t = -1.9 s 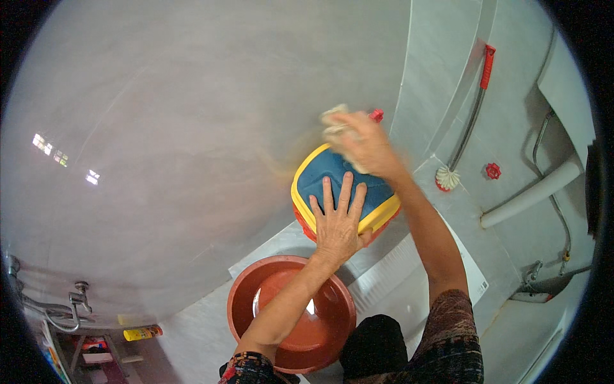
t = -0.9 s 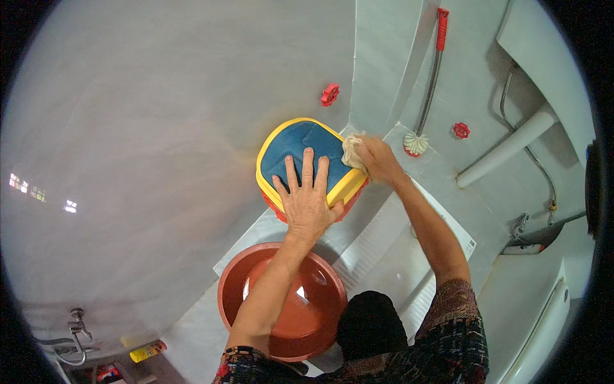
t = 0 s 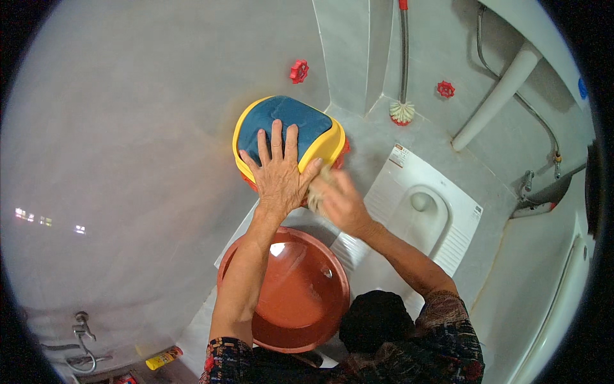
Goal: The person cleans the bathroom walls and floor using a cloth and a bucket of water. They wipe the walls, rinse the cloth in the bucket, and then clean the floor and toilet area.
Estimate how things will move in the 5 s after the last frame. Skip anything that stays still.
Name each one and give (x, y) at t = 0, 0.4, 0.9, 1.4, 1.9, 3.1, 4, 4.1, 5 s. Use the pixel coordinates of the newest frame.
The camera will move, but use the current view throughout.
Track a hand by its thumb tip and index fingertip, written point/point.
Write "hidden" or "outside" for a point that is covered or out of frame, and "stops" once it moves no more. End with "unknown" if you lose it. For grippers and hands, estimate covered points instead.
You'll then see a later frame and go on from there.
beige cleaning cloth: (319, 189) (324, 169) (321, 177) (270, 230) (271, 167) (247, 139) (229, 170) (231, 153) (274, 207)
trash bin with blue and yellow lid: (290, 144) (290, 144) (290, 144) (290, 144) (290, 144) (289, 146) (280, 152) (280, 151) (286, 151)
right hand: (324, 189)/(319, 165) (316, 190)/(312, 167) (321, 190)/(322, 162) (292, 230)/(272, 198) (295, 175)/(283, 130) (306, 172)/(284, 129) (296, 173)/(279, 131) (295, 173)/(279, 131) (336, 116)/(322, 124)

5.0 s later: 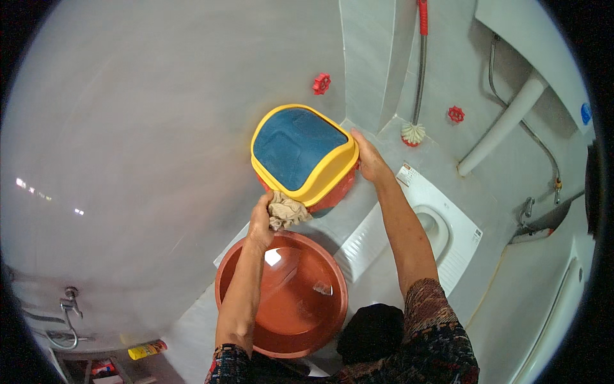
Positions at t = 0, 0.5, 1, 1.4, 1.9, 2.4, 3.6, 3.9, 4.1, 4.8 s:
beige cleaning cloth: (286, 210) (304, 211) (435, 257) (458, 309) (451, 300) (401, 250) (200, 21) (286, 15) (327, 46) (340, 51)
trash bin with blue and yellow lid: (304, 156) (339, 153) (476, 215) (498, 283) (500, 288) (504, 280) stops
left hand: (272, 189)/(285, 195) (293, 188)/(305, 188) (439, 233)/(435, 221) (474, 290)/(476, 269) (459, 284)/(460, 275) (399, 242)/(402, 234) (165, 97)/(143, 64) (160, 98)/(133, 68) (155, 97)/(126, 71) (155, 98)/(124, 69)
right hand: (355, 129)/(340, 136) (392, 140)/(374, 140) (514, 242)/(506, 233) (521, 313)/(518, 301) (517, 326)/(511, 314) (405, 266)/(413, 236) (187, 49)/(192, 29) (270, 21)/(291, 2) (326, 36)/(336, 37) (331, 53)/(341, 43)

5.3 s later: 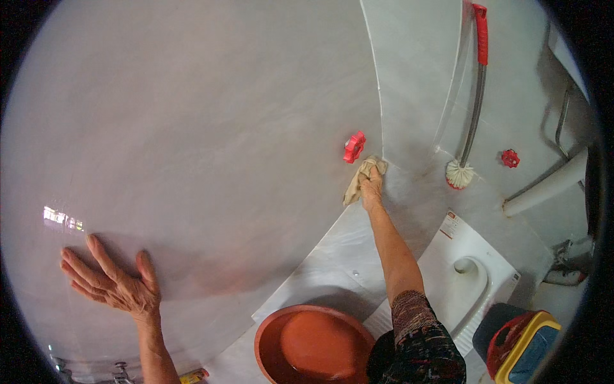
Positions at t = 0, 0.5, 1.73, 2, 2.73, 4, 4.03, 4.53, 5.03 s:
beige cleaning cloth: (364, 177) outside (409, 108) (413, 156) (459, 71) (425, 172) (418, 174) (398, 101) (396, 177)
right hand: (361, 170)/(364, 161) (403, 36)/(396, 12) (399, 123)/(385, 105) (404, 165)/(399, 153) (458, 71)/(458, 59) (429, 157)/(425, 153) (426, 161)/(423, 157) (395, 121)/(388, 105) (395, 168)/(395, 160)

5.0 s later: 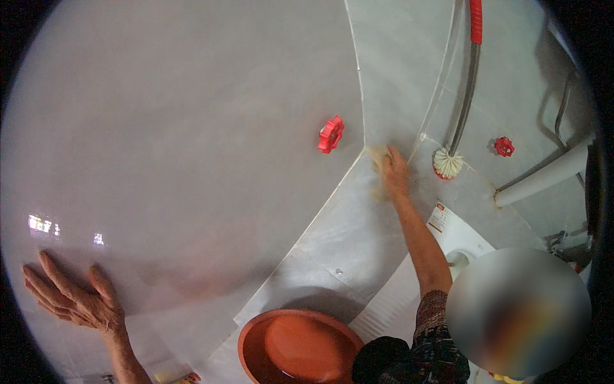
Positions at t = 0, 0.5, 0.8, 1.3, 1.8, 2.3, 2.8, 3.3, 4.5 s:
beige cleaning cloth: (383, 168) (357, 138) (356, 159) (291, 193) (345, 170) (279, 215) (317, 177) (178, 289) (293, 217)
left hand: (89, 267)/(42, 250) (89, 269)/(42, 254) (92, 268)/(42, 251) (90, 263)/(41, 250) (92, 267)/(44, 255) (92, 254)/(44, 247) (108, 320)/(80, 315) (111, 321)/(80, 308) (132, 346)/(83, 321)
right hand: (382, 158)/(382, 149) (352, 144)/(364, 126) (350, 158)/(361, 141) (283, 212)/(283, 193) (342, 169)/(351, 158) (263, 238)/(269, 211) (311, 175)/(325, 155) (186, 308)/(170, 307) (279, 211)/(300, 200)

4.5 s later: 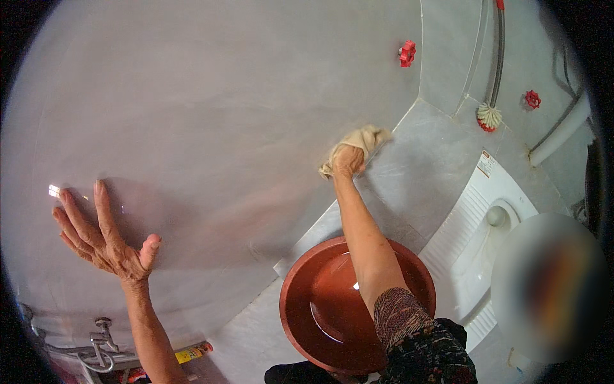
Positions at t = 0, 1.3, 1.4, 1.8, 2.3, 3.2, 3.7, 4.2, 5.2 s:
beige cleaning cloth: (355, 147) (363, 160) (351, 170) (314, 188) (238, 224) (198, 228) (178, 294) (159, 247) (237, 229)
left hand: (158, 236)/(98, 182) (156, 226)/(94, 184) (155, 224)/(96, 183) (175, 297)/(129, 273) (271, 329)/(260, 318) (273, 324)/(264, 312) (279, 319)/(268, 308) (277, 321)/(265, 309) (286, 320)/(277, 308)
right hand: (343, 138)/(361, 132) (367, 142)/(373, 147) (355, 153)/(356, 158) (319, 166)/(315, 169) (220, 234)/(211, 221) (195, 234)/(176, 222) (186, 298)/(172, 301) (151, 247)/(135, 235) (244, 233)/(223, 234)

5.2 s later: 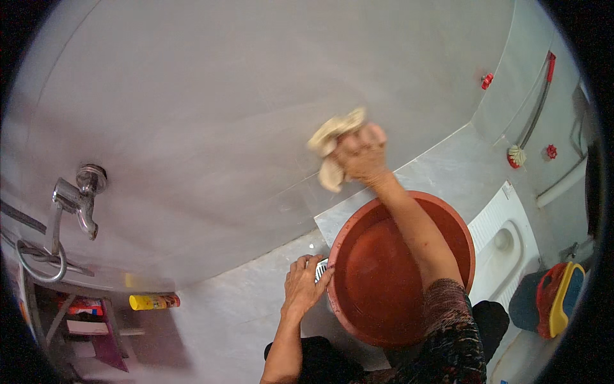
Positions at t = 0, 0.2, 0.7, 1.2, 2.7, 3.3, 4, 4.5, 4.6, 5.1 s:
beige cleaning cloth: (336, 144) (394, 123) (296, 182) (419, 133) (360, 280) (360, 284) (369, 268) (355, 279) (381, 278) (377, 294)
left hand: (332, 271)/(320, 258) (340, 277)/(326, 263) (362, 282)/(347, 268) (369, 289)/(354, 278) (365, 269)/(376, 262) (356, 281)/(371, 274) (355, 285)/(361, 282) (356, 284)/(365, 282) (362, 269)/(377, 265) (351, 287)/(371, 285)
right hand: (333, 154)/(323, 141) (383, 117)/(396, 96) (314, 189)/(298, 190) (426, 148)/(416, 141) (360, 285)/(369, 279) (359, 296)/(355, 289) (370, 270)/(366, 263) (353, 287)/(355, 280) (365, 260)/(368, 257) (360, 284)/(360, 284)

